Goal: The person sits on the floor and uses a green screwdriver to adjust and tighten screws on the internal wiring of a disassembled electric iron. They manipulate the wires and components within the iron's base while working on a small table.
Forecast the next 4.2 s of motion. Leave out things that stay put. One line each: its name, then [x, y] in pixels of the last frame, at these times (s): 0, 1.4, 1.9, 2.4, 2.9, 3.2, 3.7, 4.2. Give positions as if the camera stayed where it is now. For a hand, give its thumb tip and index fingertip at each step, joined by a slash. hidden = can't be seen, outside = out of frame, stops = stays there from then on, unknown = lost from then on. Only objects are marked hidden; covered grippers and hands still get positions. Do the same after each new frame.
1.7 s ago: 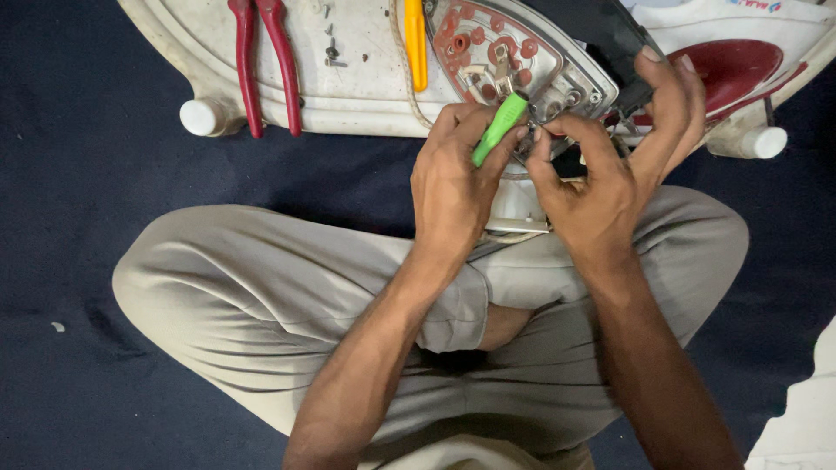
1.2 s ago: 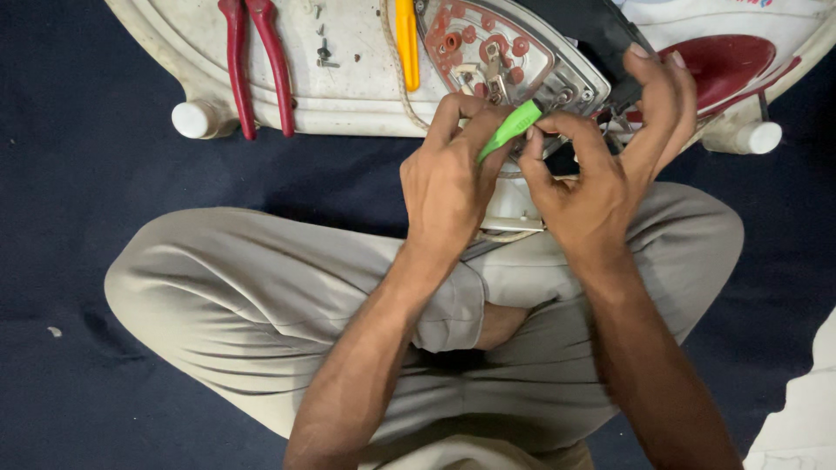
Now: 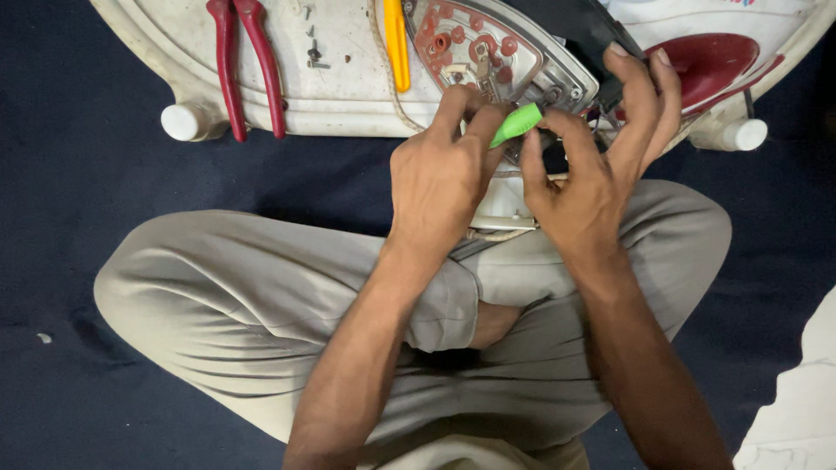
green screwdriver: [516, 125] [515, 118] [520, 119] [525, 121] [498, 115] [504, 118] [506, 119] [498, 117]
black plastic iron cover: [583, 31] [583, 31] [583, 31] [583, 31] [584, 42] [581, 47] [580, 50] [574, 51]
left hand: [504, 139]/[505, 110] [512, 136]/[507, 109] [507, 144]/[511, 109] [511, 141]/[507, 112] [522, 128]/[520, 103] [518, 130]/[513, 105] [519, 135]/[511, 112] [523, 140]/[521, 115]
right hand: [532, 132]/[545, 125] [532, 133]/[543, 123] [529, 130]/[546, 126] [529, 128]/[547, 126] [547, 139]/[552, 127] [545, 142]/[553, 128] [543, 145]/[552, 131] [546, 152]/[555, 139]

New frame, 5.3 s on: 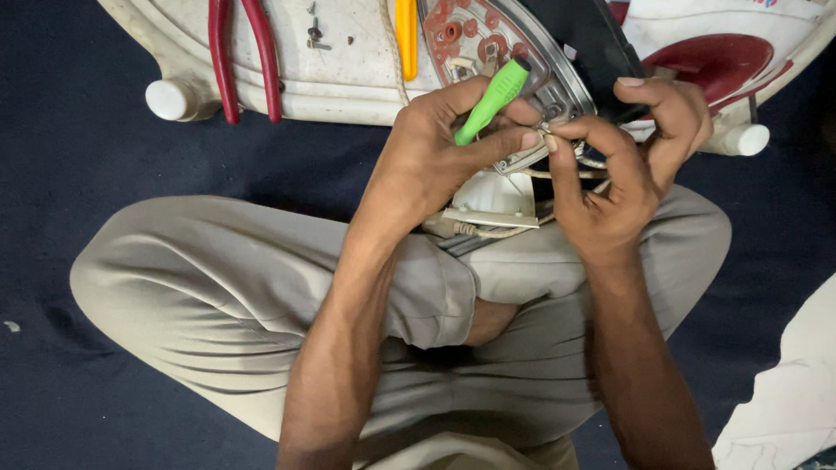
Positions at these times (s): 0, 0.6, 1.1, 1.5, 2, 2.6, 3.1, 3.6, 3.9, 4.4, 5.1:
green screwdriver: [492, 101] [494, 103] [497, 103] [520, 114] [507, 109] [495, 88] [485, 94] [515, 91] [525, 106] [520, 96] [520, 96]
metal iron soleplate with red spots: [503, 61] [497, 64] [494, 60] [485, 59] [491, 60] [510, 42] [519, 46] [543, 49] [546, 51] [531, 44] [532, 38]
black plastic iron cover: [593, 39] [588, 45] [586, 44] [579, 40] [582, 38] outside outside outside outside [597, 2] outside
left hand: [534, 140]/[531, 114] [531, 138]/[525, 111] [526, 130]/[523, 102] [519, 130]/[511, 104] [526, 123]/[503, 104] [527, 116]/[521, 97] [526, 125]/[531, 103] [565, 115]/[570, 85] [558, 124]/[567, 90] [560, 125]/[578, 90] [553, 134]/[557, 109]
right hand: [550, 142]/[562, 131] [552, 139]/[567, 130] [546, 139]/[562, 127] [542, 130]/[559, 121] [539, 134]/[552, 126] [547, 122]/[562, 114] [565, 129]/[580, 109] [596, 119]/[616, 100] [587, 122]/[610, 105] [590, 117]/[613, 103] [576, 120]/[599, 107]

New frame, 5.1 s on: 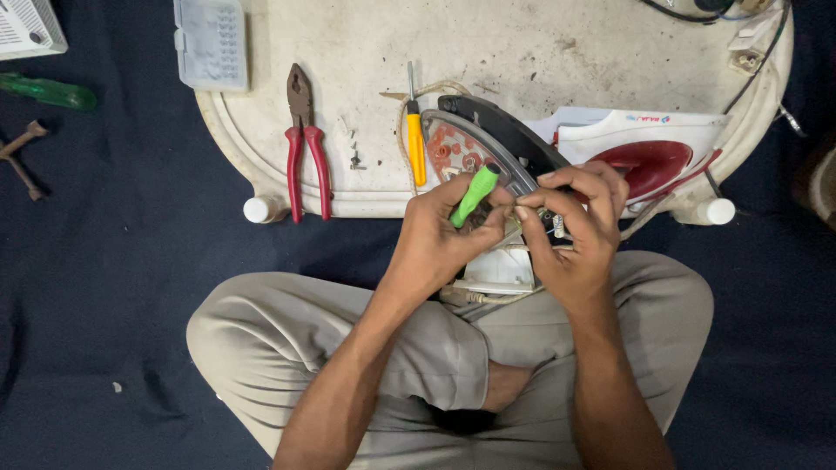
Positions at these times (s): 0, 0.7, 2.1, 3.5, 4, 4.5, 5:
green screwdriver: [474, 195] [450, 191] [463, 184] [461, 182] [469, 188] [473, 185] [485, 175]
black plastic iron cover: [509, 134] [523, 133] [531, 128] [531, 127] [532, 127] [533, 127] [531, 120]
left hand: [502, 218]/[503, 201] [480, 213]/[478, 198] [480, 202]/[486, 190] [477, 202]/[477, 186] [482, 198]/[479, 187] [490, 198]/[479, 192] [497, 199]/[484, 172]
right hand: [518, 207]/[527, 198] [483, 240]/[484, 215] [499, 232]/[505, 197] [498, 236]/[497, 195] [501, 223]/[496, 197] [501, 225]/[498, 196] [519, 219]/[510, 184]

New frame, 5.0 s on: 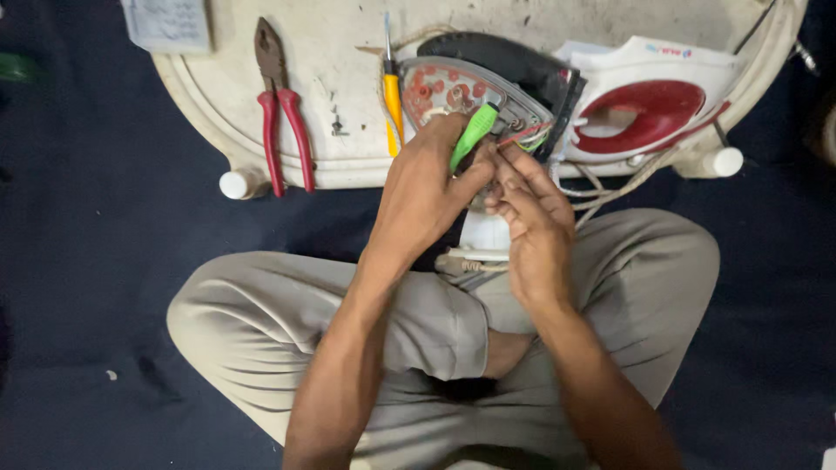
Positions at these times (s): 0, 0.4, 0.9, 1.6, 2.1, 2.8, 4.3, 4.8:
green screwdriver: [473, 136] [466, 120] [470, 130] [470, 135] [476, 132] [478, 135] [483, 140] [457, 132]
metal iron soleplate with red spots: [474, 107] [473, 103] [471, 103] [465, 100] stops
left hand: [487, 161]/[472, 132] [483, 135]/[474, 116] [482, 142]/[471, 122] [480, 147]/[471, 123] [475, 147]/[467, 117] [468, 152]/[471, 119] [476, 156]/[476, 133] [484, 150]/[467, 141]
right hand: [512, 183]/[501, 145] [520, 173]/[505, 139] [512, 178]/[499, 143] [498, 204]/[490, 149] [499, 194]/[482, 149] [499, 185]/[485, 148] [503, 184]/[495, 137] [501, 181]/[495, 144]

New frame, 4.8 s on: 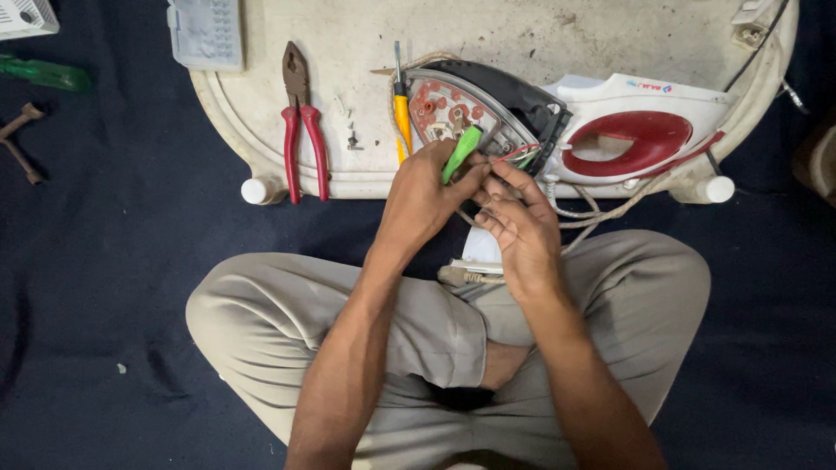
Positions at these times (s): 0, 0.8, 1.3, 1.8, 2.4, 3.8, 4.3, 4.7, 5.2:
green screwdriver: [461, 153] [454, 147] [454, 146] [454, 144] [453, 149] [475, 166] [484, 167] [470, 160] [473, 163]
left hand: [485, 170]/[470, 161] [481, 168]/[484, 167] [479, 167]/[482, 169] [475, 167]/[479, 166] [471, 170]/[457, 163] [472, 184]/[467, 164] [474, 184]/[472, 159] [466, 176]/[462, 151] [466, 180]/[464, 156]

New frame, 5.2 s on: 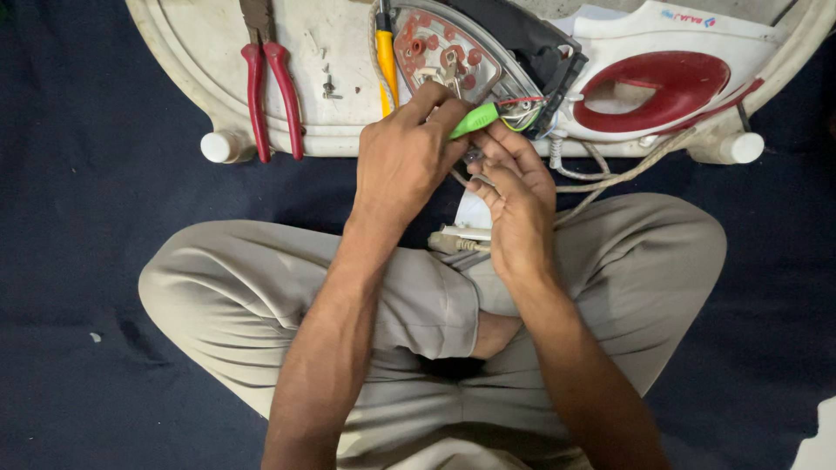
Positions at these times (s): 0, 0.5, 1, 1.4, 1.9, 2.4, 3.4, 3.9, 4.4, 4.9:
green screwdriver: [474, 120] [481, 121] [486, 121] [495, 123] [489, 115] [490, 119] [486, 116] [477, 109] [479, 94] [494, 83]
metal iron soleplate with red spots: [462, 63] [463, 62] [460, 63] [458, 66] [461, 62] [460, 62] [458, 61] [459, 64] [480, 66] [489, 54]
black plastic iron cover: [530, 35] [534, 33] [534, 38] [533, 42] [539, 44] [539, 44] [537, 42] [533, 37] outside outside
white and red iron handle housing: [654, 74] [654, 74] [654, 74] [654, 74] [654, 74] [654, 74] [654, 74] [654, 74] [679, 60] [696, 42]
left hand: [466, 139]/[464, 112] [469, 141]/[467, 111] [468, 142]/[466, 115] [465, 130]/[470, 111] [470, 134]/[473, 107] [470, 139]/[472, 112] [479, 132]/[468, 102] [474, 130]/[468, 91] [491, 117]/[484, 66] [508, 103]/[502, 70]
right hand: [492, 162]/[490, 123] [498, 161]/[493, 121] [500, 158]/[492, 124] [502, 155]/[494, 130] [504, 154]/[492, 116] [506, 156]/[494, 121] [494, 162]/[489, 113] [491, 151]/[508, 131] [510, 133]/[514, 110] [528, 109]/[540, 89]

